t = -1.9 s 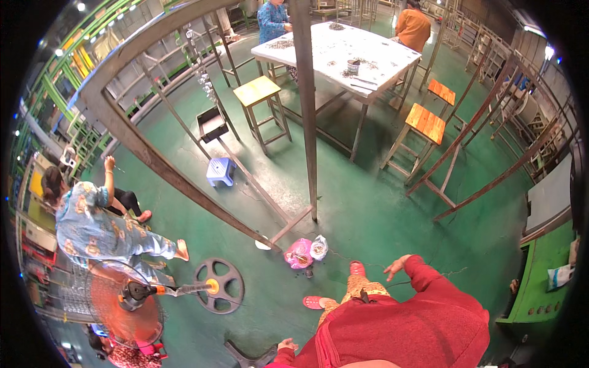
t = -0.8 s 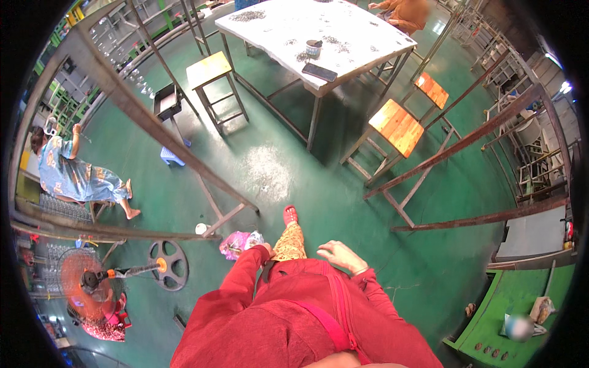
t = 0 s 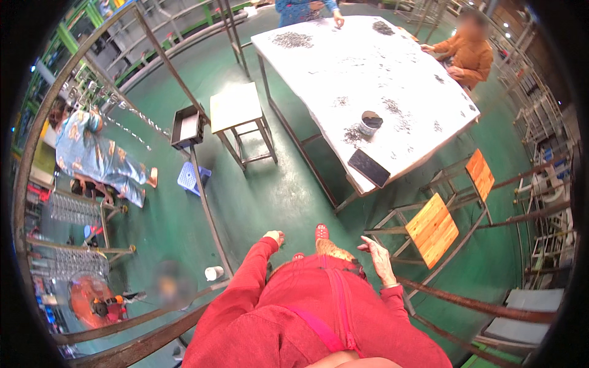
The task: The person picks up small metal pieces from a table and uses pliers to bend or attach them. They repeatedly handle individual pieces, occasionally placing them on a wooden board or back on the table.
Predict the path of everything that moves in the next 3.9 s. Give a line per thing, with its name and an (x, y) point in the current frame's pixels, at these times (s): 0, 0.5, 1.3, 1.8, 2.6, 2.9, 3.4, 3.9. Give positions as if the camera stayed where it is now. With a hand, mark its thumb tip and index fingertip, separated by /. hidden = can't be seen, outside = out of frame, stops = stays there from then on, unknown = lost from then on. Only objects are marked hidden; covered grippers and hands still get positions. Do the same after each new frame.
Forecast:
left hand: (283, 240)/(284, 236) (284, 224)/(278, 228) (250, 149)/(252, 152) (243, 149)/(244, 149) (253, 143)/(256, 145) (255, 141)/(257, 144) (248, 167)/(249, 168) (252, 164)/(252, 166)
right hand: (372, 243)/(364, 239) (334, 203)/(324, 199) (283, 131)/(286, 136) (275, 118)/(280, 123) (274, 121)/(274, 122) (288, 119)/(287, 123) (291, 93)/(289, 92) (290, 106)/(288, 109)

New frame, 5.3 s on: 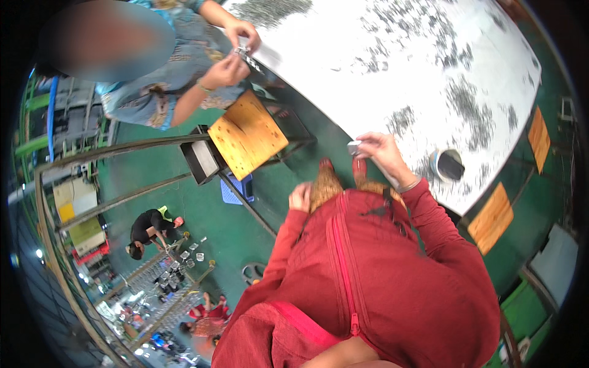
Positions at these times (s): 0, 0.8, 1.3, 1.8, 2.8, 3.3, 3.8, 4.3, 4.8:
silver metal buckles linked with wire hooks: (354, 147) (384, 199) (395, 189) (401, 200) (370, 122) (321, 154) (327, 130) (376, 129) (471, 162)
left hand: (308, 188)/(309, 184) (386, 110)/(388, 106) (374, 112)/(372, 108) (397, 93)/(397, 91) (361, 129)/(358, 123) (313, 155)/(315, 151) (322, 134)/(321, 130) (367, 142)/(366, 135) (409, 102)/(406, 99)
right hand: (361, 146)/(357, 139) (391, 204)/(392, 197) (403, 194)/(403, 188) (408, 205)/(410, 199) (375, 129)/(377, 116) (365, 78)/(364, 70) (356, 80)/(355, 73) (384, 135)/(387, 124) (472, 178)/(484, 171)

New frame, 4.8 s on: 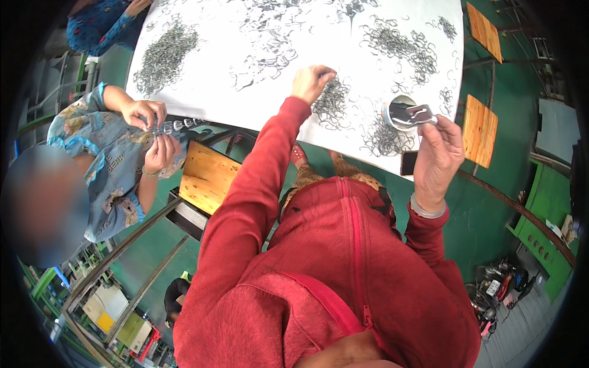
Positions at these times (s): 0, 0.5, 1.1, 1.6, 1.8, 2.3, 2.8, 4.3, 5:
silver metal buckles linked with wire hooks: (419, 114) (430, 125) (304, 117) (402, 74) (450, 94) (454, 122) (384, 99) (250, 137) (341, 82)
left hand: (334, 76)/(331, 74) (337, 70)/(334, 67) (295, 126)/(295, 123) (282, 117)/(277, 117) (300, 101)/(297, 94) (337, 86)/(336, 84) (312, 87)/(314, 87) (249, 145)/(250, 137) (335, 98)/(316, 73)
right hand: (427, 130)/(437, 116) (436, 141)/(445, 129) (317, 120)/(316, 103) (412, 86)/(419, 69) (458, 110)/(469, 96) (460, 136)/(471, 126) (395, 108)/(400, 91) (262, 74)/(253, 68) (355, 87)/(353, 68)

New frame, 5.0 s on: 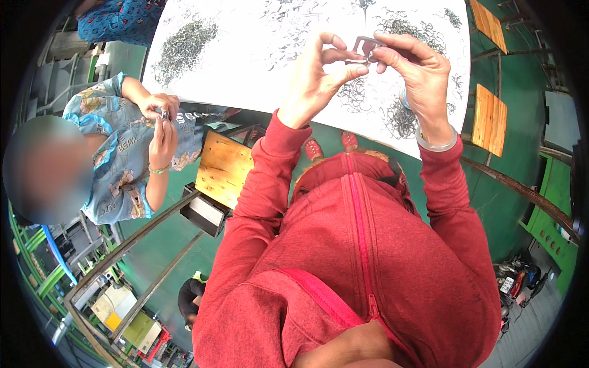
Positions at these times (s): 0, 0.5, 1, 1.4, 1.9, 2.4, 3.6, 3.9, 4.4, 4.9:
silver metal buckles linked with wire hooks: (365, 52) (425, 61) (436, 65) (394, 66) (359, 78) (316, 108) (283, 209) (278, 227) (285, 209) (244, 220)
left hand: (361, 68)/(341, 47) (342, 97)/(335, 89) (320, 90)/(319, 86) (314, 89)/(311, 88) (299, 97)/(294, 97) (306, 114)/(300, 107) (273, 231)/(271, 231) (297, 223)/(292, 227) (308, 210)/(301, 213) (257, 224)/(251, 229)
right hand: (380, 53)/(376, 37) (437, 66)/(439, 51) (447, 70)/(448, 54) (409, 70)/(406, 52) (376, 78)/(375, 61) (326, 109)/(323, 96) (239, 157)/(235, 155) (243, 146)/(240, 145) (297, 119)/(291, 123) (293, 125)/(284, 128)

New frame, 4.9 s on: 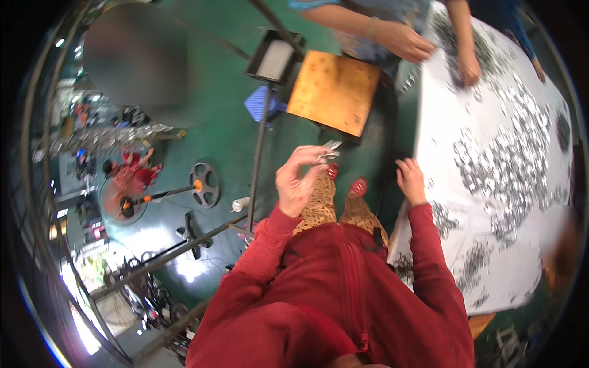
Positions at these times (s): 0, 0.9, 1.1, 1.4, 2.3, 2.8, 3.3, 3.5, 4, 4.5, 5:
silver metal buckles linked with wire hooks: (329, 151) (220, 108) (234, 115) (247, 102) (267, 100) (262, 105) (264, 103) (267, 99) (264, 96) (262, 97) (259, 102)
left hand: (326, 167)/(321, 161) (188, 107)/(183, 107) (207, 110)/(203, 110) (224, 107)/(220, 106) (242, 101)/(238, 100) (239, 109)/(237, 106) (240, 106)/(235, 104) (242, 104)/(237, 102) (243, 102)/(237, 98) (242, 103)/(235, 99) (240, 108)/(234, 105)
right hand: (400, 169)/(398, 162) (399, 161)/(400, 154) (383, 136)/(389, 122) (361, 97)/(363, 94) (368, 107)/(368, 102) (360, 98)/(363, 97) (362, 103)/(363, 101) (363, 103)/(364, 101) (365, 103)/(365, 101) (353, 98)/(357, 97) (348, 97)/(349, 98)

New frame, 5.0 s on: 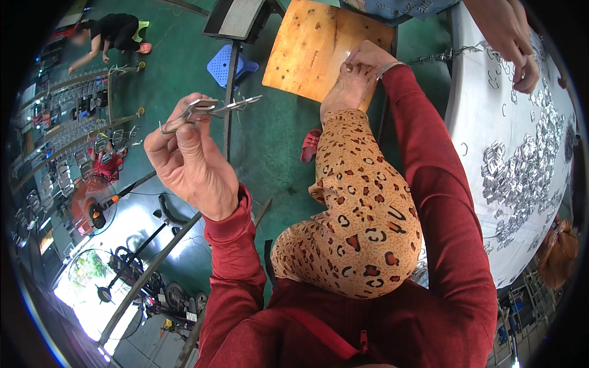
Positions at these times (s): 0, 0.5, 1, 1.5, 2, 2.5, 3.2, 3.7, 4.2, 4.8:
wooden-top stool with metal legs: (327, 51) (327, 51) (327, 51) (327, 51) (327, 51) (327, 51) (332, 56) (333, 64) (359, 123) (356, 145)
silver metal buckles linked with wire hooks: (219, 109) (238, 103) (207, 177) (213, 195) (207, 174) (208, 191) (235, 128) (213, 165) (210, 204) (329, 55)
left hand: (183, 131)/(170, 125) (192, 128)/(184, 118) (169, 199)/(154, 194) (140, 249)/(126, 245) (156, 203)/(141, 199) (153, 207)/(134, 194) (209, 168)/(192, 157) (194, 192)/(183, 186) (188, 217)/(175, 213) (292, 53)/(272, 39)
right hand: (350, 62)/(349, 63) (366, 61)/(363, 64) (396, 122)/(392, 115) (415, 158)/(413, 152) (414, 159)/(414, 156) (413, 155)/(414, 153) (339, 100)/(334, 103) (342, 103)/(339, 101) (367, 156)/(362, 152) (364, 178)/(369, 179)

